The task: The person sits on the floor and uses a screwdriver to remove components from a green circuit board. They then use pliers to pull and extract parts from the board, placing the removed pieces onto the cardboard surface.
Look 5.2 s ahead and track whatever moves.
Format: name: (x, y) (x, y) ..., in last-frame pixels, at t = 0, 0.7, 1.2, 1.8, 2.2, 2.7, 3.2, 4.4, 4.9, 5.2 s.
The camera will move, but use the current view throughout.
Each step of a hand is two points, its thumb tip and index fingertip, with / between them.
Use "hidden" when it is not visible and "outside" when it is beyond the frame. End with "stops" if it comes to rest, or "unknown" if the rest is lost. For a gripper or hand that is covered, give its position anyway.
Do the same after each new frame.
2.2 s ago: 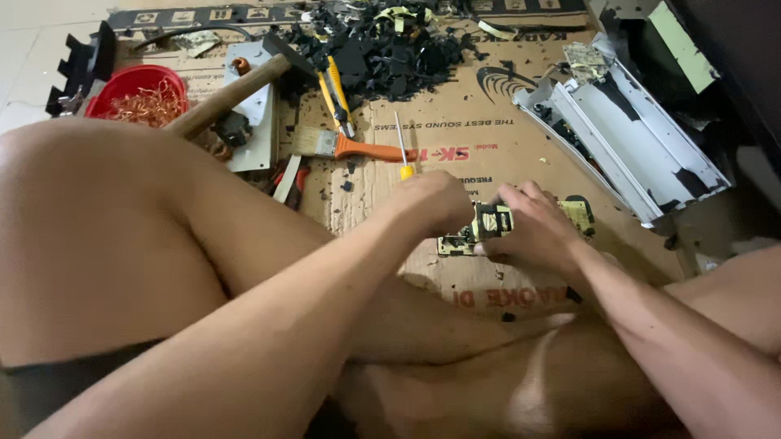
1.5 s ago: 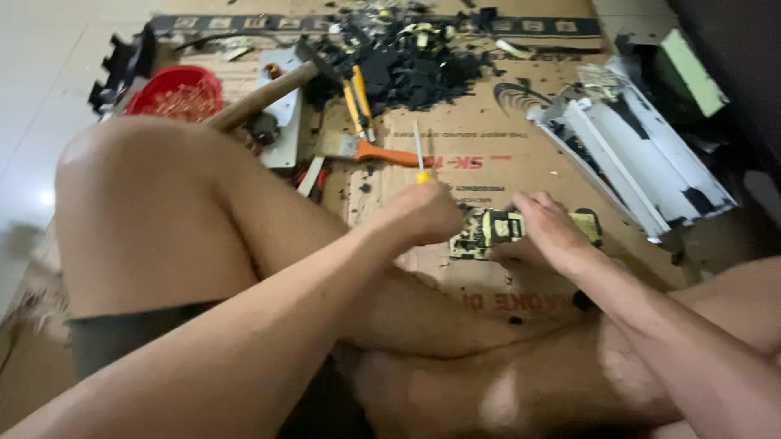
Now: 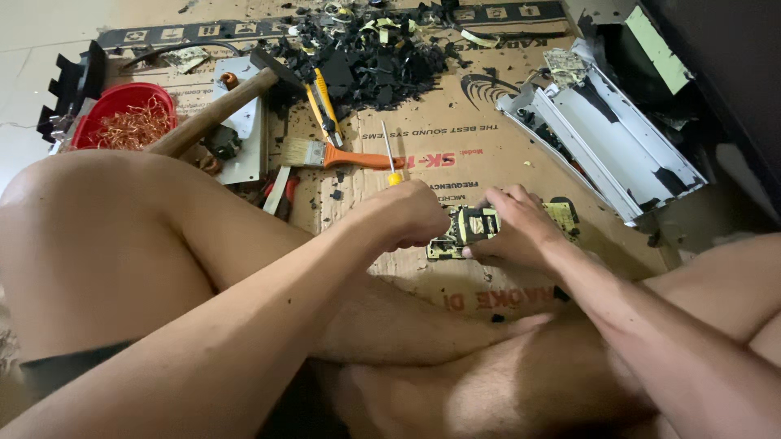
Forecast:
yellow-green circuit board: (498, 229) (545, 225) (548, 224) (498, 226) (496, 234) (486, 230) (518, 231) stops
left hand: (426, 221)/(422, 234) (527, 245)/(494, 247) (464, 230)/(454, 225) (447, 193)/(445, 197) (437, 243)/(431, 244) (420, 229)/(418, 230) (423, 225)/(405, 221) (418, 217)/(413, 220) (419, 221)/(409, 221) (421, 226)/(407, 224)
right hand: (479, 249)/(485, 210) (479, 236)/(479, 220) (486, 256)/(483, 214) (470, 247)/(483, 212) (472, 259)/(487, 219) (506, 226)/(480, 209) (457, 221)/(448, 205) (450, 223)/(449, 206) (449, 219)/(450, 205) (449, 215)/(451, 205)

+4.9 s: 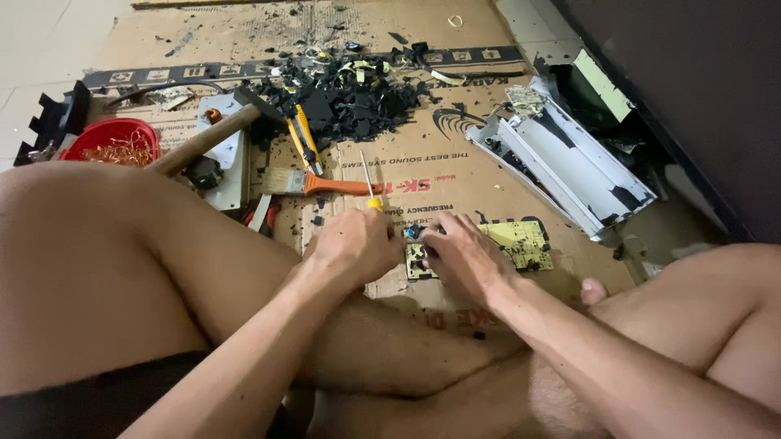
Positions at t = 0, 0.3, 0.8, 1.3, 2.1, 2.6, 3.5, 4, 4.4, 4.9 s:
yellow-green circuit board: (491, 249) (491, 249) (494, 249) (491, 249) (473, 253) (474, 252) (469, 248) (463, 250) (469, 250) (470, 252)
left hand: (396, 240)/(387, 242) (398, 245)/(385, 245) (398, 245)/(386, 246) (399, 242)/(388, 246) (383, 227)/(369, 231) (388, 241)/(371, 239) (395, 231)/(364, 232) (399, 259)/(376, 247) (390, 254)/(390, 266) (396, 253)/(390, 264)
right hand: (425, 238)/(426, 226) (424, 234)/(426, 226) (449, 231)/(424, 225) (441, 259)/(431, 262) (421, 223)/(415, 232) (424, 225)/(412, 218) (399, 220)/(414, 232) (480, 264)/(462, 220) (490, 260)/(454, 228) (484, 255)/(456, 229)

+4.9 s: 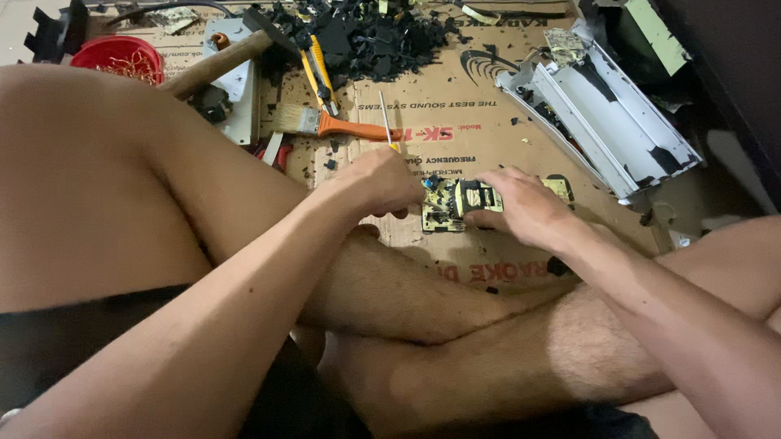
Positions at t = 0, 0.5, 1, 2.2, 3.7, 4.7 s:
left hand: (414, 199)/(406, 210) (416, 198)/(405, 210) (415, 195)/(408, 207) (413, 197)/(398, 187) (412, 189)/(413, 194) (420, 200)/(420, 203)
right hand: (506, 207)/(478, 179) (514, 205)/(475, 179) (502, 199)/(477, 180) (481, 196)/(475, 180) (506, 205)/(470, 182) (512, 209)/(471, 179)

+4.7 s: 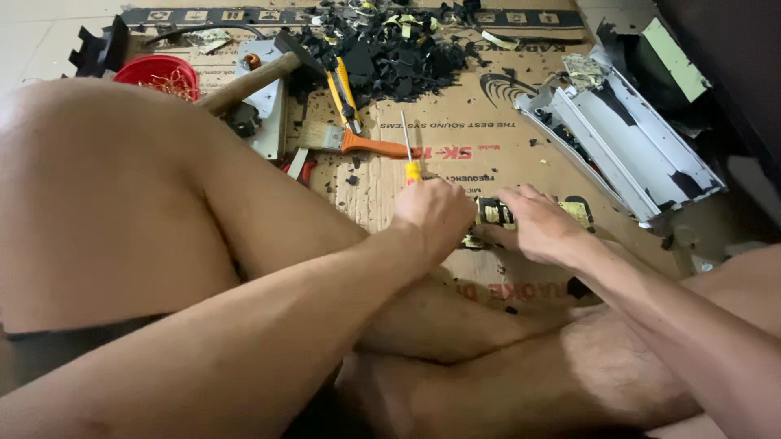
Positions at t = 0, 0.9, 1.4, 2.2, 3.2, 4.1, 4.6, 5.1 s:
yellow-green circuit board: (506, 221) (504, 225) (512, 227) (518, 224) (520, 251) (506, 246) (514, 257) (513, 253)
left hand: (440, 218)/(440, 221) (431, 220)/(422, 214) (443, 201)/(433, 214) (440, 216)/(434, 215) (439, 203)/(438, 216) (434, 191)/(424, 198) (442, 207)/(428, 202) (435, 205)/(425, 200)
right hand: (533, 230)/(492, 199) (448, 197)/(445, 190) (452, 195)/(464, 199) (459, 196)/(463, 180) (457, 199)/(475, 204) (469, 210)/(488, 197) (476, 191)/(465, 200) (463, 192)/(461, 212)

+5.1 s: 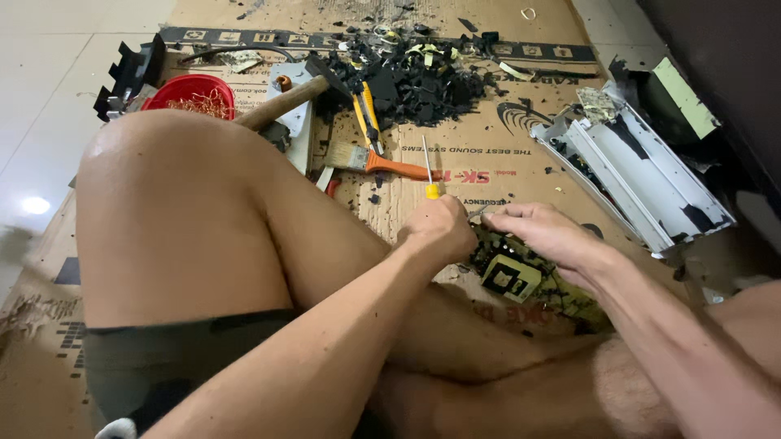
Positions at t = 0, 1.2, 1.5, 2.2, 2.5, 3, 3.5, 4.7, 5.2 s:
yellow-green circuit board: (532, 278) (541, 265) (533, 263) (523, 260) (523, 262) (520, 263) (516, 263) (521, 262) (524, 270)
yellow-handled screwdriver: (431, 183) (431, 183) (459, 180) (364, 147) (365, 158) (365, 146) (401, 119) stops
orange-handled paintbrush: (373, 162) (373, 162) (373, 162) (373, 162) (373, 162) (390, 149) (479, 179) stops
red-handled pliers: (327, 180) (327, 180) (327, 180) (327, 180) (327, 180) (327, 180) hidden (370, 208) (391, 173)
left hand: (453, 227)/(444, 222) (423, 175)/(404, 166) (437, 181)/(435, 191) (400, 184)/(387, 181) (417, 201)/(410, 200) (394, 189)/(376, 190) (367, 189)/(346, 185) (387, 221)/(356, 183) (380, 191)/(372, 193)
right hand: (488, 218)/(485, 237) (500, 266)/(532, 235) (524, 267)/(531, 227) (492, 219)/(507, 208) (503, 214)/(505, 210) (521, 240)/(505, 219) (492, 256)/(504, 229) (519, 240)/(495, 212) (499, 222)/(509, 220)

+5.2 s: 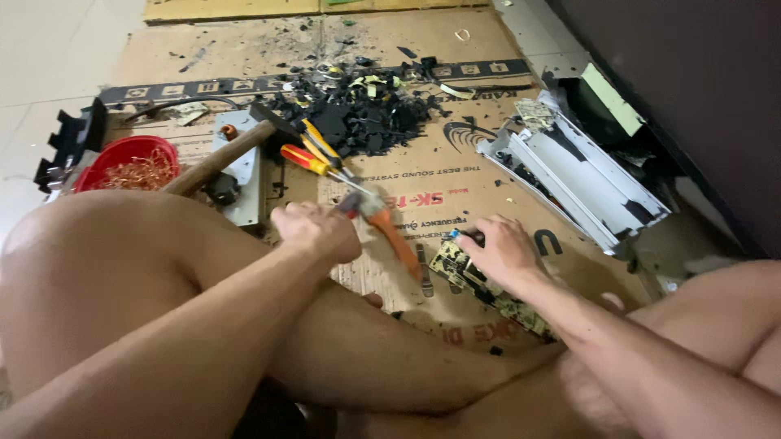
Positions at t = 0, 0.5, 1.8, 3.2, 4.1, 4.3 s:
yellow-green circuit board: (488, 287) (495, 290) (490, 292) (495, 297) (492, 267) (497, 255)
red-handled pliers: (345, 210) (377, 206) (387, 204) (415, 240) (431, 229) (432, 222)
left hand: (336, 230)/(330, 230) (349, 225)/(344, 211) (357, 220)/(357, 201) (380, 248)/(395, 223) (401, 236)/(416, 209) (395, 228)/(414, 201)
right hand: (458, 243)/(468, 238) (471, 234)/(474, 245) (464, 240)/(470, 245) (454, 297)/(494, 263) (463, 284)/(505, 259) (487, 234)/(497, 254)

